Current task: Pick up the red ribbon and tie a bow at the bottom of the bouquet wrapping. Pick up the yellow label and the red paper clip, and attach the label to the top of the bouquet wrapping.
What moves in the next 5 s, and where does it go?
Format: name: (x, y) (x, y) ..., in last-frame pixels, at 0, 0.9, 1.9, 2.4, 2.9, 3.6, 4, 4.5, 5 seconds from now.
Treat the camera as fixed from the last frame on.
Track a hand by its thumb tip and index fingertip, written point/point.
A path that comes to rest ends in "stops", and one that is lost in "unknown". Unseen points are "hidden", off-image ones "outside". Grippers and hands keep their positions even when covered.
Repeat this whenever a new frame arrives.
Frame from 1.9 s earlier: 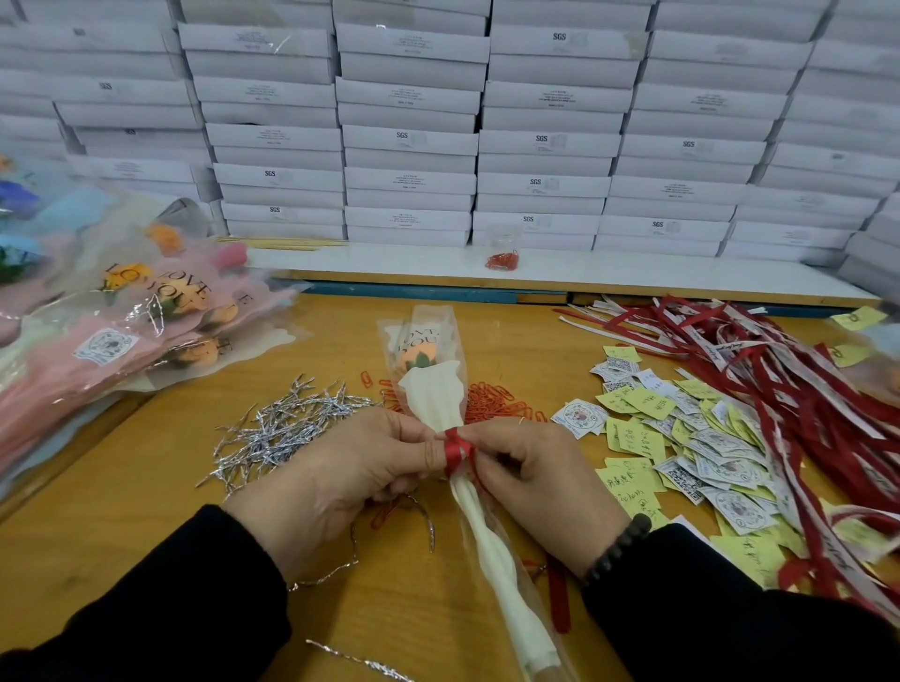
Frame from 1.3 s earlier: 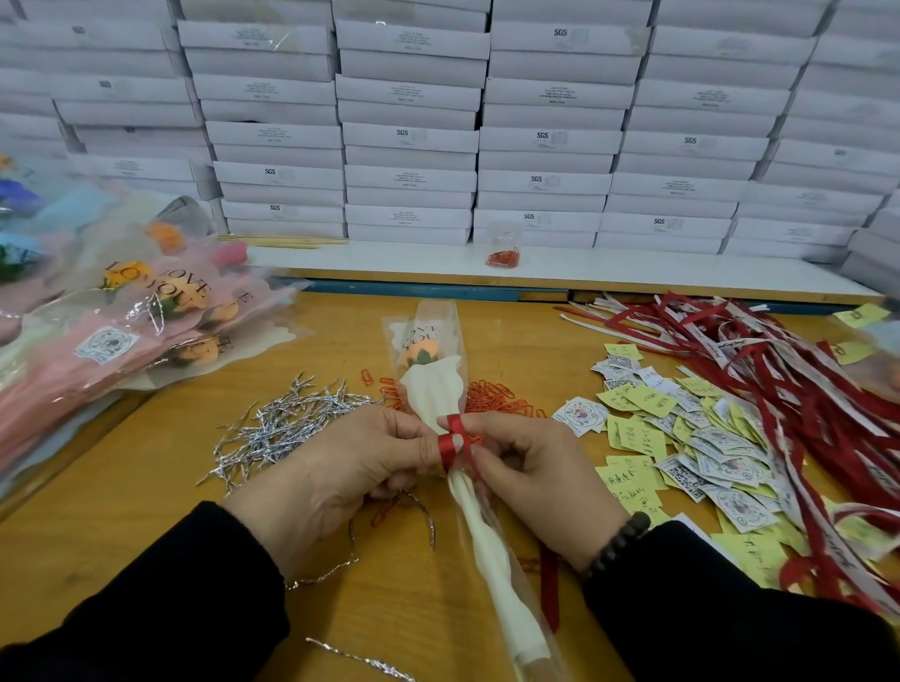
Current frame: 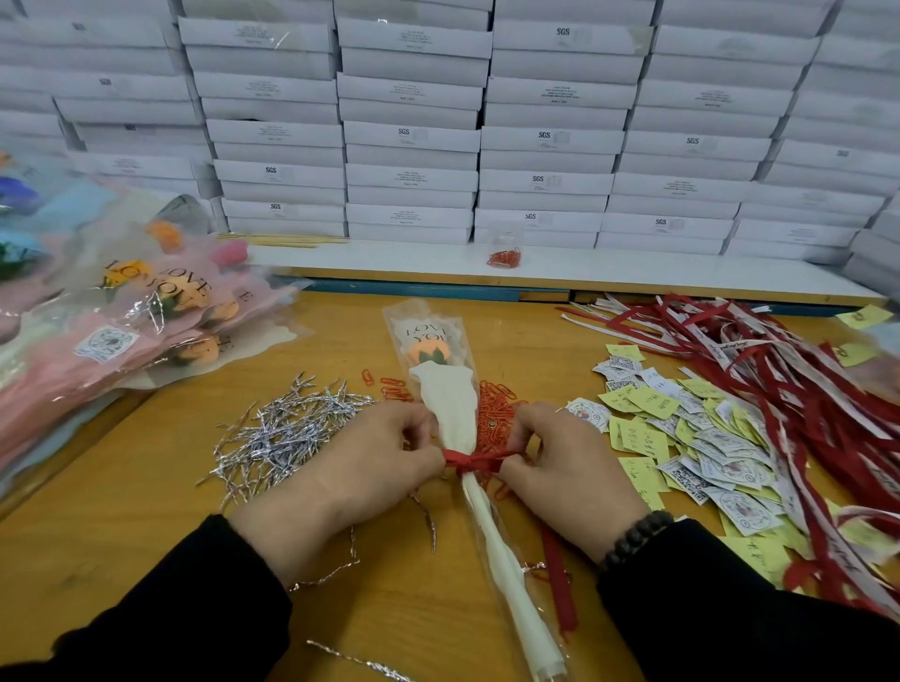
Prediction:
orange rose bouquet in white wrapping: (463, 447) (458, 444) (408, 440) (402, 512) (305, 595) (334, 569) (331, 586) (342, 584) (344, 588)
red ribbon: (472, 461) (461, 461) (401, 465) (347, 583) hidden hidden hidden hidden hidden
left hand: (438, 449)/(429, 458) (417, 442)/(397, 451) (408, 393)/(379, 337) (413, 490)/(433, 393) (408, 403)/(405, 424) (438, 405)/(436, 410) (420, 408)/(430, 415) (409, 394)/(426, 410) (409, 395)/(425, 412)
right hand: (504, 454)/(510, 456) (471, 438)/(501, 439) (408, 445)/(455, 463) (506, 366)/(505, 408) (427, 454)/(436, 447) (456, 427)/(453, 421) (457, 450)/(464, 425) (580, 401)/(584, 390) (578, 381)/(584, 398)

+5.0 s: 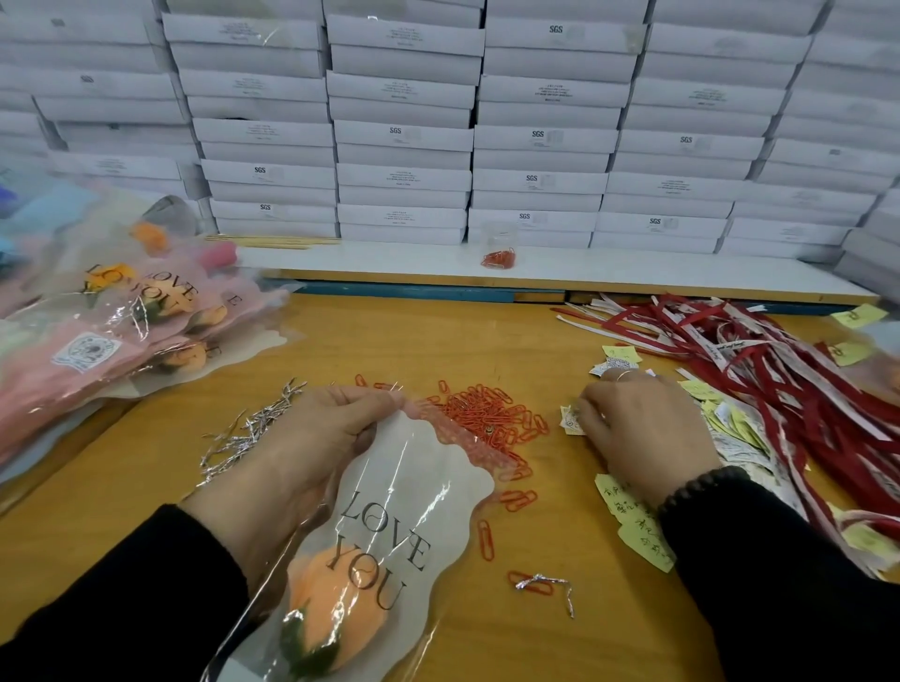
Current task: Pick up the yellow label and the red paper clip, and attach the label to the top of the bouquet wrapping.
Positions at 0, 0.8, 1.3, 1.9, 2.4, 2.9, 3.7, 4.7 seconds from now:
orange rose bouquet in white wrapping: (337, 605) (347, 599) (344, 602) (348, 609) stops
yellow label: hidden (468, 382) (454, 397) (438, 418) (436, 408) (422, 412) (425, 415) (414, 413)
left hand: (403, 402)/(420, 419) (415, 397)/(430, 418) (418, 399)/(434, 418) (433, 419)/(441, 425) (427, 414)/(433, 422) (414, 366)/(440, 417) (426, 393)/(440, 415) (413, 395)/(423, 412)
right hand: (576, 384)/(582, 401) (464, 386)/(463, 355) (459, 384)/(433, 358) (435, 390)/(437, 370) (447, 408)/(456, 413) (437, 390)/(432, 400) (436, 403)/(435, 409) (490, 429)/(491, 427)

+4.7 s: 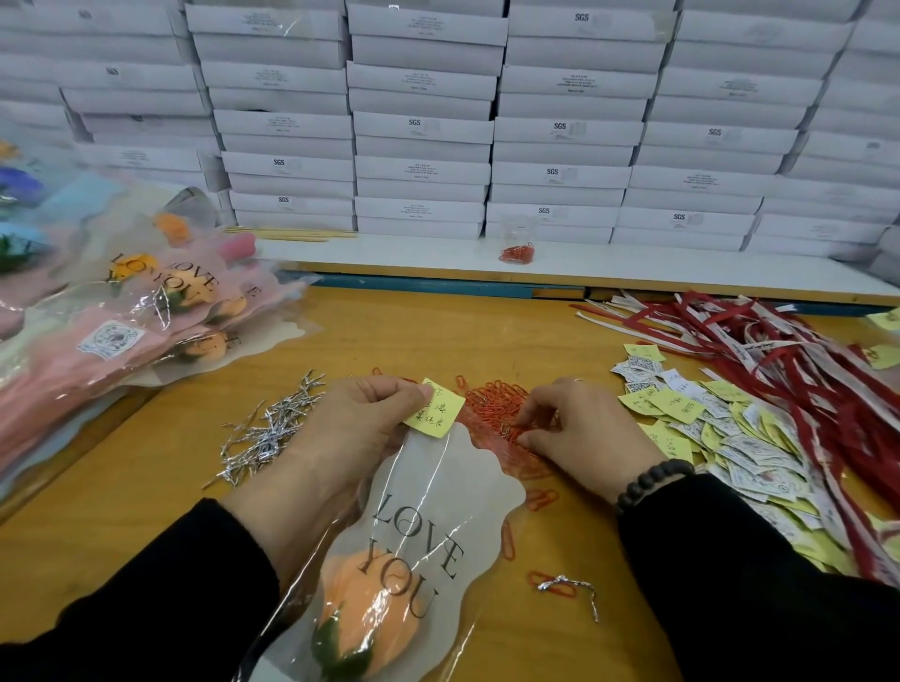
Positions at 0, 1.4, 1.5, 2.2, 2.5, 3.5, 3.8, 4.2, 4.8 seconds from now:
orange rose bouquet in white wrapping: (368, 605) (372, 604) (373, 605) (390, 617) (387, 617) (385, 618) (385, 619) (380, 616) (375, 613)
yellow label: (435, 408) (442, 415) (446, 416) (468, 430) (464, 427) (460, 428) (460, 430) (452, 419) (444, 418)
red paper clip: hidden (485, 394) (480, 395) (479, 396) (477, 395) (467, 395) (465, 395) (463, 396) (451, 404)
left hand: (434, 390)/(444, 407) (440, 395)/(451, 411) (442, 396)/(452, 413) (468, 408)/(481, 429) (463, 404)/(473, 421) (459, 403)/(466, 425) (460, 403)/(467, 425) (450, 398)/(458, 413) (445, 396)/(456, 409)
right hand: (509, 426)/(511, 424) (483, 391)/(487, 379) (479, 390)/(485, 373) (470, 369)/(482, 392) (469, 367)/(476, 392) (456, 379)/(469, 392) (454, 385)/(465, 401) (464, 370)/(450, 391) (459, 399)/(444, 385)

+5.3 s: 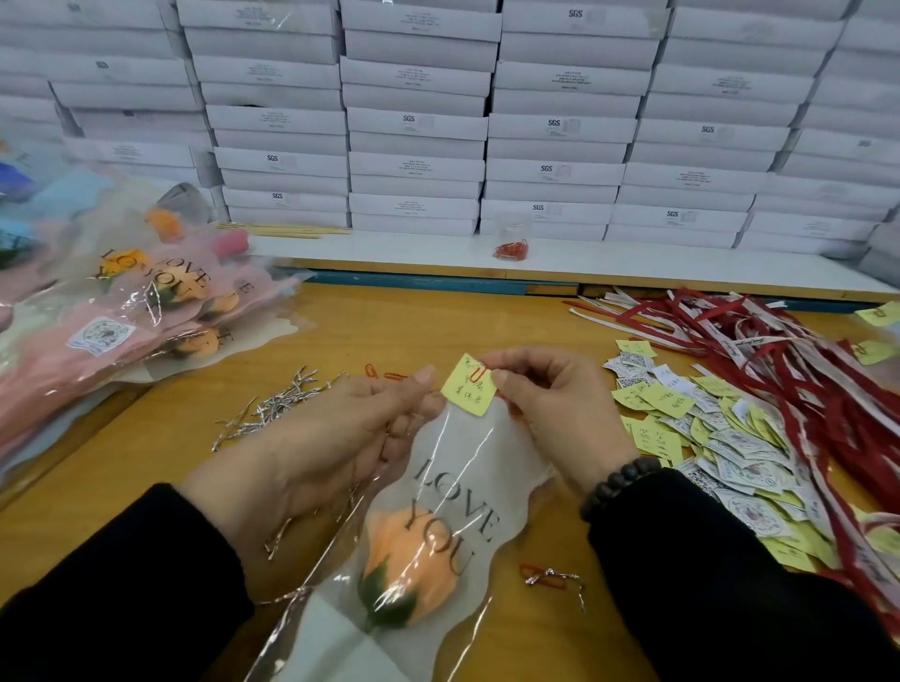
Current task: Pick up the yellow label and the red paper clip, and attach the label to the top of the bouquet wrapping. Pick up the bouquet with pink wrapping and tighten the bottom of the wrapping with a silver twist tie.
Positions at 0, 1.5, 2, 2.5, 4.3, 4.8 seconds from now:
orange rose bouquet in white wrapping: (373, 619) (449, 439) (550, 337) hidden outside outside
red ribbon: hidden (458, 456) (572, 357) hidden hidden hidden
yellow label: (470, 385) (304, 254) (366, 215) hidden (825, 324) (825, 324)
left hand: (444, 382)/(457, 419) (412, 377)/(407, 393) (405, 352)/(420, 364) unknown
right hand: (486, 365)/(470, 359) (421, 406)/(447, 449) (575, 377)/(568, 379) unknown

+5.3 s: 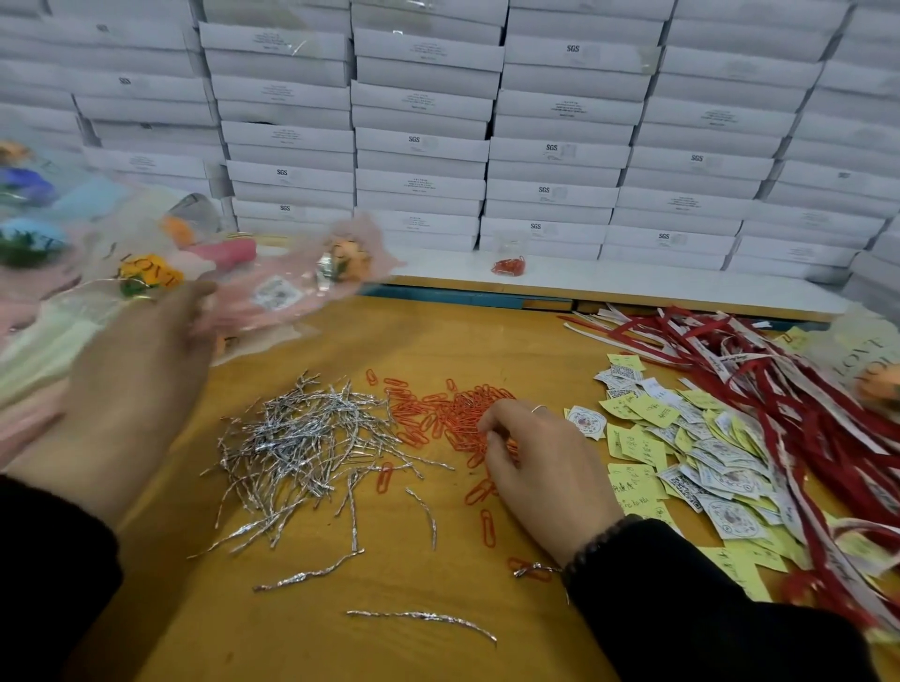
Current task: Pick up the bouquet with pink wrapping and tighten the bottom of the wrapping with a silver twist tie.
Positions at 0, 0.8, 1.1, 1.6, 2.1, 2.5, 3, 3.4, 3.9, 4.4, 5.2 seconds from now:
orange rose bouquet in pink wrapping: (218, 312) (477, 408) (475, 419) (456, 424) (449, 424) (462, 426) (453, 423) (456, 423) (444, 430) stops
left hand: (206, 323)/(210, 286) (484, 427)/(496, 342) (478, 429)/(471, 438) (451, 425)/(448, 426) (442, 413)/(439, 420) (453, 431)/(457, 434) (451, 429)/(442, 428) (449, 414)/(451, 432) (445, 421)/(443, 430) (455, 430)/(459, 429) (452, 434)/(452, 432)
right hand: (487, 415)/(472, 420) (473, 397)/(462, 411) (481, 406)/(467, 416) (460, 428)/(470, 422) (447, 443)/(454, 441) (462, 437)/(467, 432) (455, 427)/(455, 437) (454, 437)/(453, 436) (433, 458)/(433, 451) (436, 456)/(433, 447) (456, 424)/(460, 432)

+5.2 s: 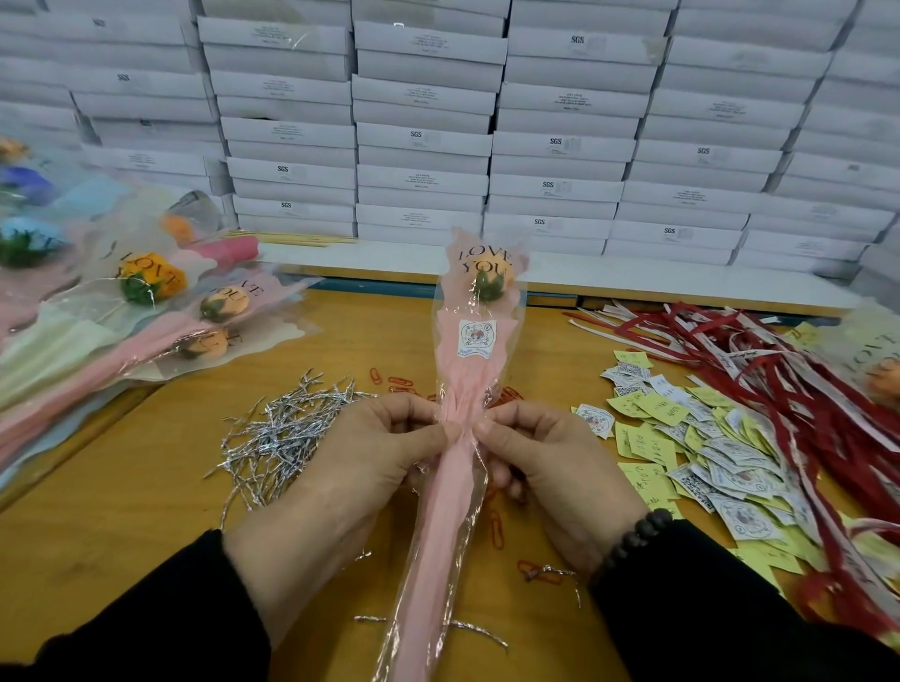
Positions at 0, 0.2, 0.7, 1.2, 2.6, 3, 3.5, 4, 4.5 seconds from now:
orange rose bouquet in pink wrapping: (461, 432) (463, 429) (465, 428) (467, 423) (424, 425) (417, 420) (430, 422) (441, 426) (441, 429)
silver twist tie: (453, 623) (453, 623) (453, 623) (453, 623) (453, 623) (424, 643) (454, 394) (437, 407) (441, 413)
left hand: (460, 434)/(459, 432) (465, 431)/(466, 427) (468, 435)/(458, 419) (474, 427)/(478, 429) (437, 418)/(436, 414) (429, 413)/(427, 410) (437, 416)/(435, 410) (454, 422)/(451, 419) (447, 407)/(461, 424)
right hand: (463, 424)/(468, 433) (467, 429)/(473, 430) (466, 428)/(469, 425) (467, 426)/(466, 425) (437, 485)/(451, 487) (441, 596)/(447, 609) (488, 412)/(477, 395) (452, 421)/(447, 421) (451, 430)/(444, 436)

